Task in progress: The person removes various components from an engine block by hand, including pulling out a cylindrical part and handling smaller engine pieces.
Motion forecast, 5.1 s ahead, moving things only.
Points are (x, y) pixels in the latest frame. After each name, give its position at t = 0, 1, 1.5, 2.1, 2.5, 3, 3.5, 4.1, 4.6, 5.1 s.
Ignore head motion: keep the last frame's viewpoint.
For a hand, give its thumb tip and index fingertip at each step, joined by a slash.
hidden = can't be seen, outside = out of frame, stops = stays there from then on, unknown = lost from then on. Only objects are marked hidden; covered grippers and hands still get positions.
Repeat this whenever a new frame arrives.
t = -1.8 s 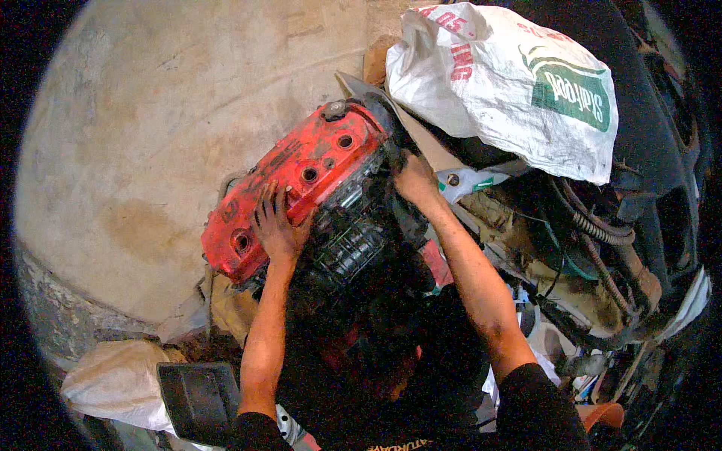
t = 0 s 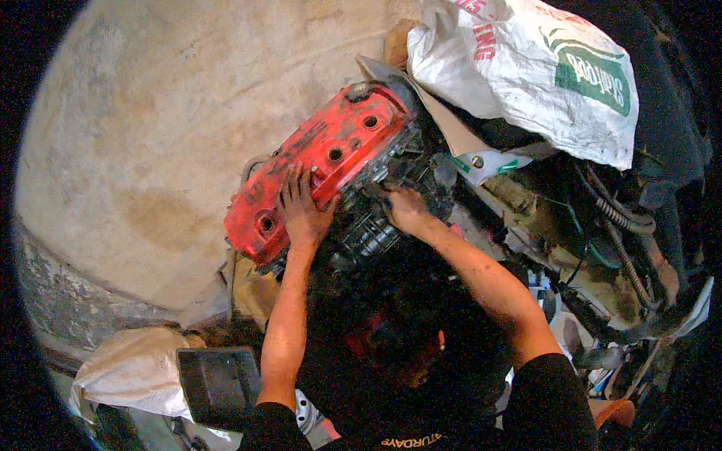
dark greasy rag: (381, 194) (385, 188) (396, 185) (398, 167) (402, 164) (379, 175) (343, 210) (357, 220) (369, 234) (387, 179)
left hand: (335, 197)/(308, 167) (333, 199)/(307, 167) (333, 199)/(308, 167) (336, 194)/(306, 167) (335, 195)/(304, 167) (340, 195)/(310, 165) (323, 216)/(308, 180) (314, 221)/(292, 180) (328, 222)/(311, 182) (367, 226)/(370, 190)
right hand: (385, 204)/(374, 186) (392, 202)/(381, 179) (400, 189)/(398, 174) (402, 156)/(414, 151) (396, 155)/(411, 152) (383, 171)/(398, 164) (356, 208)/(356, 192) (366, 216)/(357, 197) (391, 240)/(379, 215) (383, 188)/(392, 177)

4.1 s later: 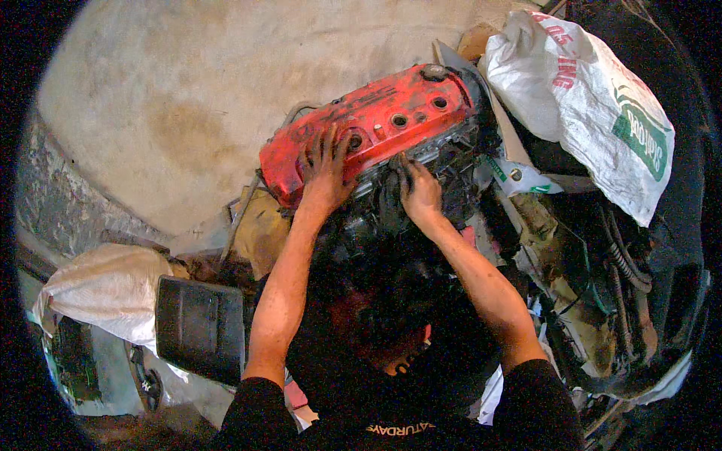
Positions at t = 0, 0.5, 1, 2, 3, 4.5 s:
dark greasy rag: (394, 192) (399, 209) (434, 162) (442, 162) (444, 153) (347, 220)
left hand: (355, 178)/(350, 132) (369, 184)/(367, 140) (404, 200)/(418, 166) (410, 189)/(420, 162) (376, 211)/(380, 171) (325, 191)/(299, 146)
right hand: (404, 191)/(401, 170) (418, 221)/(413, 194) (428, 170)/(438, 163) (440, 158)/(448, 151) (452, 146)/(449, 130) (356, 231)/(343, 198)

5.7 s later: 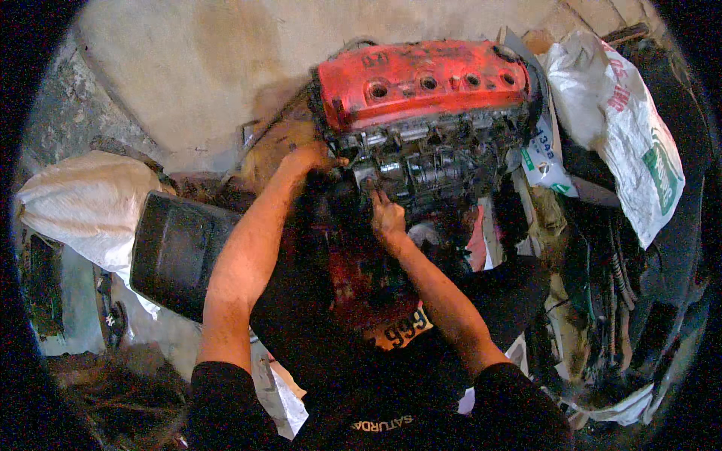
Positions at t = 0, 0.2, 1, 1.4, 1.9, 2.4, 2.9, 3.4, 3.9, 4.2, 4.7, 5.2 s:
dark greasy rag: (368, 205) (366, 215) (374, 211) (360, 209) (395, 192) (393, 174) (401, 178) (379, 183) (401, 191) (391, 198) (380, 200) (410, 178)
left hand: (346, 165)/(324, 163) (335, 180)/(319, 175) (343, 189)/(334, 184) (334, 196)/(330, 192) (346, 196)/(334, 193) (360, 199)/(364, 183) (363, 215)/(369, 192) (351, 218)/(361, 181) (358, 223)/(363, 181) (357, 220)/(358, 192) (348, 230)/(348, 222) (363, 217)/(375, 199)
right hand: (376, 209)/(374, 187) (376, 209)/(370, 198) (384, 212)/(375, 204) (375, 211)/(366, 202) (402, 193)/(407, 181) (387, 179)/(406, 171) (396, 177)/(409, 172) (386, 185)/(392, 174) (402, 185)/(399, 174) (393, 203)/(388, 183) (389, 211)/(392, 194) (412, 181)/(415, 166)

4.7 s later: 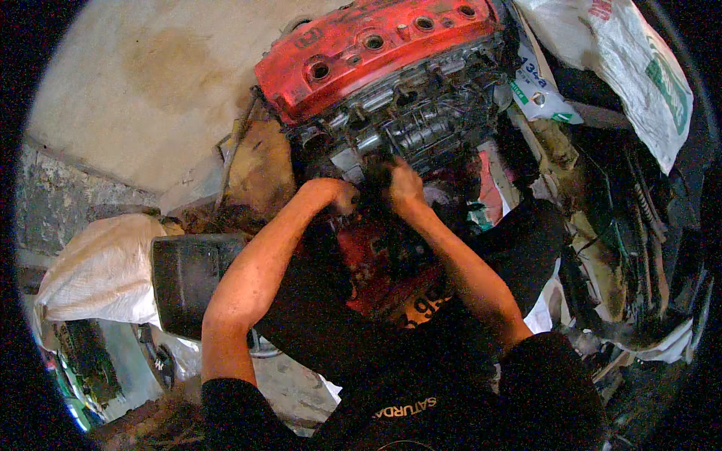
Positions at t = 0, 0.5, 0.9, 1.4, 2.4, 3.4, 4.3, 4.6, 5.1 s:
dark greasy rag: (378, 174) (403, 143) (403, 173) (393, 175) (395, 171) (430, 130) (442, 179) (408, 149) (412, 147)
left hand: (350, 214)/(349, 205) (363, 196)/(372, 174) (357, 210)/(370, 189) (348, 208)/(365, 184) (368, 189)/(382, 165) (381, 200)/(380, 157) (375, 205)/(377, 160) (379, 204)/(377, 162) (376, 205)/(378, 166)
right hand: (390, 183)/(389, 164) (406, 146)/(405, 129) (409, 177)/(401, 155) (398, 176)/(396, 156) (402, 176)/(407, 166) (425, 139)/(423, 132) (449, 177)/(448, 160) (419, 153)/(411, 144) (410, 153)/(410, 151)

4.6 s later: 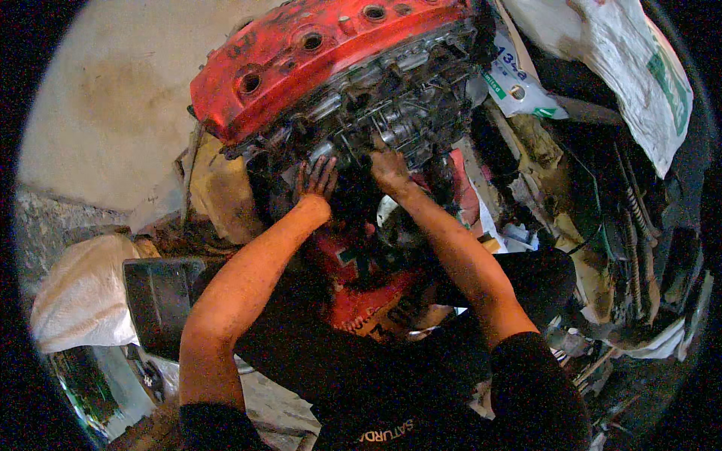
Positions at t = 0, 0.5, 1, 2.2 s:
dark greasy rag: (363, 156) (366, 154) (356, 166) (392, 202)
left hand: (338, 216)/(332, 172) (335, 218)/(333, 177) (353, 218)/(350, 175) (376, 180)/(370, 173)
right hand: (375, 159)/(366, 150) (365, 160)/(365, 158) (369, 156)/(370, 153) (423, 197)/(417, 171)

